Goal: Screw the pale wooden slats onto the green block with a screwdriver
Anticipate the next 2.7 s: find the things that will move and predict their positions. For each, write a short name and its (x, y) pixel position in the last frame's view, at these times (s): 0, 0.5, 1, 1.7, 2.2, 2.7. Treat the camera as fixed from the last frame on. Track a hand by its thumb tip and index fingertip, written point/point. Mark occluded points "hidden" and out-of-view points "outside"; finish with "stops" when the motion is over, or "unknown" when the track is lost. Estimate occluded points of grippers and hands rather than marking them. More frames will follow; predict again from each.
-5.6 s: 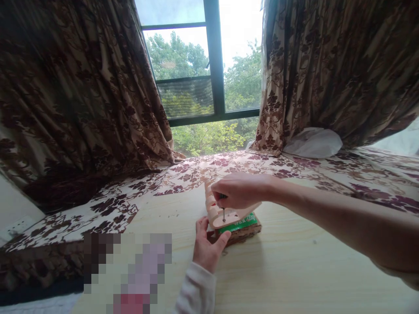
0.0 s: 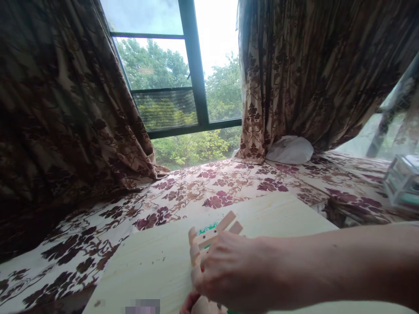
right hand: (219, 292)/(212, 286) (218, 297)/(210, 280) (217, 296)/(218, 289) (218, 286)/(219, 285) (221, 305)/(224, 296) unknown

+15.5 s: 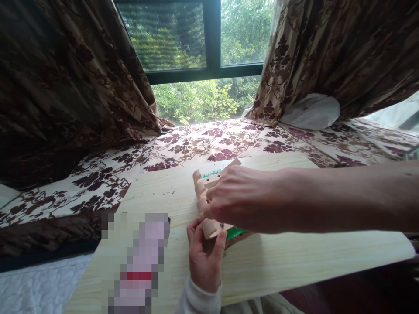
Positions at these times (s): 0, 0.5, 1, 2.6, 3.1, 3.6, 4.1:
left hand: (222, 230)/(212, 221) (222, 232)/(209, 219) (221, 232)/(209, 220) (221, 228)/(209, 219) (221, 229)/(209, 219) (220, 231)/(202, 221) (220, 253)/(217, 234)

